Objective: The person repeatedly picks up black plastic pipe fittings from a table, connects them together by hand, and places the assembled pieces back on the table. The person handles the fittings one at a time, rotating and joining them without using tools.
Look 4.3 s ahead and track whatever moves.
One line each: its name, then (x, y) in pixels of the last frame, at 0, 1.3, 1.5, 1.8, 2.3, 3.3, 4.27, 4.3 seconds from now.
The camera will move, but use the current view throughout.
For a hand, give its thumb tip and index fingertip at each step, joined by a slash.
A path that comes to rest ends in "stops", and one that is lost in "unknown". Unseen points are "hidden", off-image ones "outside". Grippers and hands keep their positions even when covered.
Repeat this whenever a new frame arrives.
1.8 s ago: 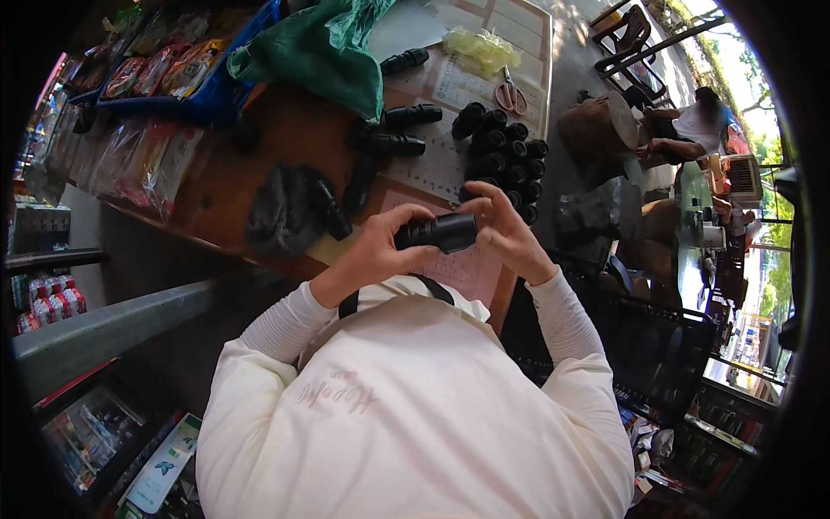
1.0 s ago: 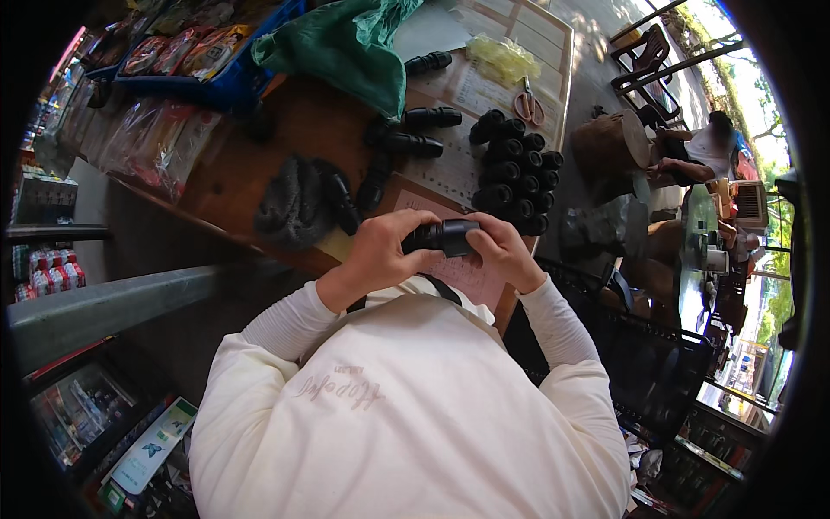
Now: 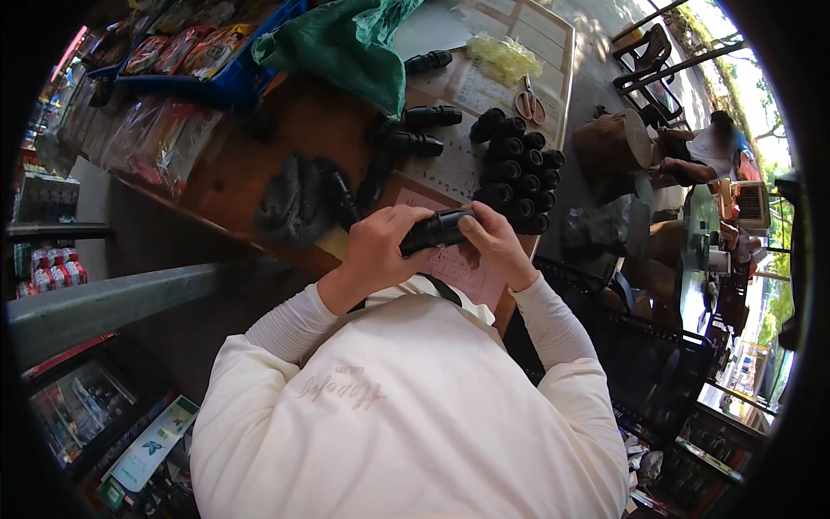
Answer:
black pipe fitting body: (420, 235) (410, 245) (413, 241) (404, 260) (411, 260) (406, 257) (426, 258) (424, 259)
black fitting cap nut: (454, 226) (449, 231) (449, 234) (455, 232) (453, 238) (448, 255) (469, 240) (471, 238)
left hand: (432, 242)/(432, 207) (421, 244)/(428, 232) (426, 250)/(426, 221) (405, 253)/(426, 235) (403, 267)/(428, 238) (418, 272)/(426, 245) (423, 283)/(436, 241) (421, 284)/(434, 241)
right hand: (456, 225)/(452, 219) (463, 232)/(454, 198) (449, 227)/(444, 216) (467, 247)/(453, 204) (473, 249)/(455, 208) (452, 273)/(445, 236) (493, 253)/(470, 214) (496, 251)/(469, 213)

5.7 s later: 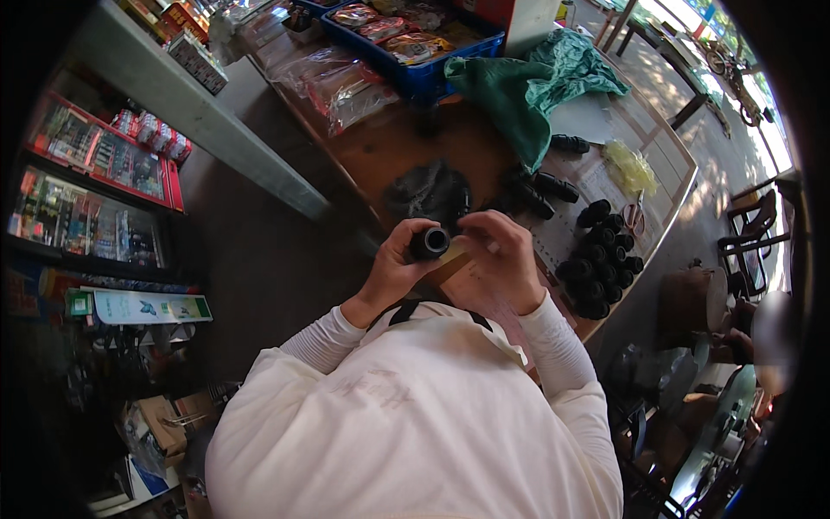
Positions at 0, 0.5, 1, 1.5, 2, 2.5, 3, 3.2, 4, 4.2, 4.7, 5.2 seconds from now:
black pipe fitting body: (429, 243) (421, 246) (433, 251) (438, 259) (446, 255) (466, 270) (465, 280) (469, 285) (465, 298) (467, 299) (477, 290) (482, 288)
black fitting cap nut: hidden hidden hidden (504, 265) (502, 269) (491, 266) (482, 278) (487, 285) (502, 277) (505, 277) (507, 266) (511, 271)
left hand: (442, 262)/(438, 229) (433, 261)/(431, 229) (447, 268)/(446, 236) (447, 267)/(451, 235) (450, 274)/(457, 242) (466, 285)/(477, 253) (471, 293)/(476, 271) (471, 302)/(481, 283) (475, 290)/(489, 290) (477, 285)/(492, 287) (485, 280)/(497, 276) (487, 286)/(503, 275)
right hand: (463, 241)/(463, 225) (443, 239)/(446, 237) (451, 248)/(448, 236) (450, 272)/(447, 237) (499, 283)/(509, 257) (493, 279)/(495, 248) (482, 292)/(482, 263) (482, 302)/(481, 268) (511, 288)/(497, 260) (516, 285)/(500, 256) (510, 261)/(507, 247) (521, 263)/(518, 239)

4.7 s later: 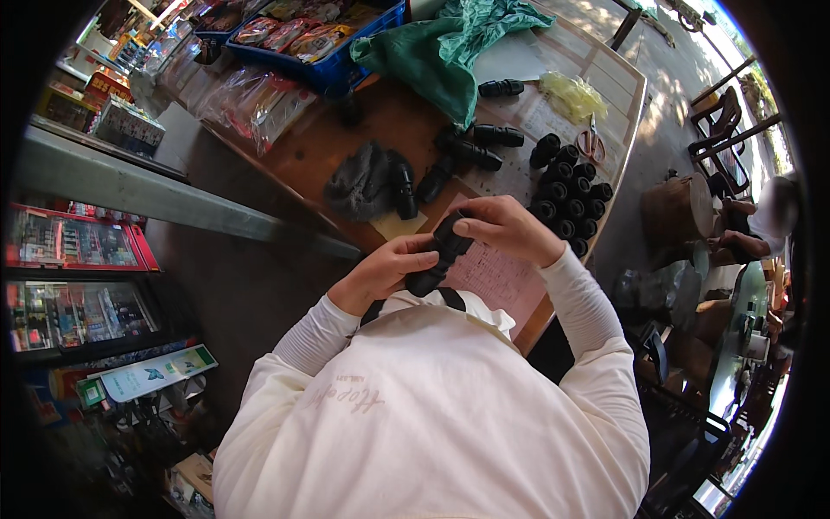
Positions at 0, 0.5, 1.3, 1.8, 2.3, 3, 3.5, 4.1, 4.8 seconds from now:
black pipe fitting body: (432, 266) (435, 263) (435, 265) (435, 258) (430, 254) (429, 241) (429, 275) (428, 270) (428, 263)
black fitting cap nut: (453, 234) (458, 238) (457, 237) (456, 235) (452, 242) (448, 234) (451, 246) (446, 252) (452, 242)
left hand: (436, 253)/(451, 245) (439, 259)/(456, 243) (440, 258)/(454, 247) (449, 253)/(457, 238) (443, 263)/(438, 228) (438, 254)/(423, 200) (437, 261)/(450, 241) (437, 268)/(444, 227) (435, 263)/(445, 226)
right hand: (455, 227)/(451, 213) (467, 226)/(459, 202) (463, 239)/(465, 225) (459, 240)/(463, 230) (457, 238)/(453, 223) (452, 232)/(452, 226) (452, 247)/(439, 232) (437, 244)/(438, 234) (450, 253)/(445, 228)

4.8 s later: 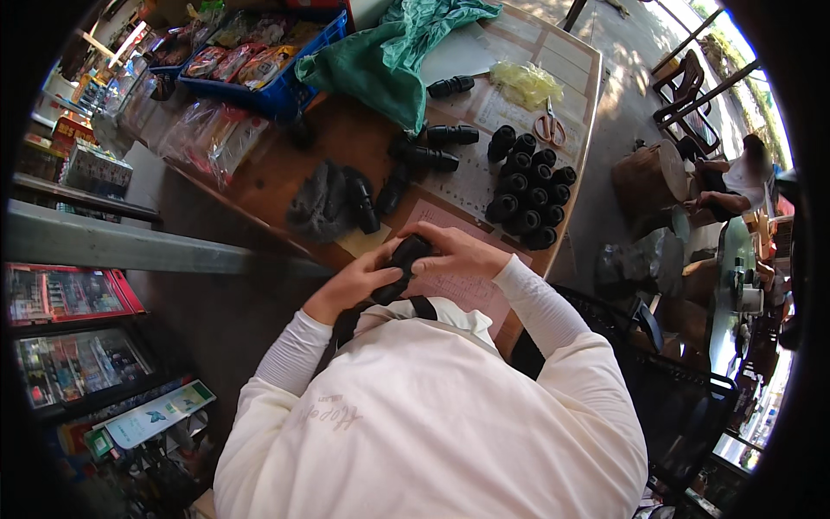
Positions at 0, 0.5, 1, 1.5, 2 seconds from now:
black pipe fitting body: (394, 276) (417, 250) (431, 223) (489, 162) hidden
black fitting cap nut: (412, 253) (437, 240) (455, 211) (505, 156) hidden
black pipe coupling with caps: (362, 204) (362, 204) (362, 204) (364, 206) (353, 219)
left hand: (401, 275)/(407, 236) (426, 270)/(417, 210) (437, 234)/(426, 180) (377, 221)/(343, 186) (356, 235)/(354, 210)
right hand: (413, 264)/(406, 239) (435, 244)/(436, 223) (452, 224)/(451, 205) (494, 169)/(502, 150) (462, 155)/(470, 140)

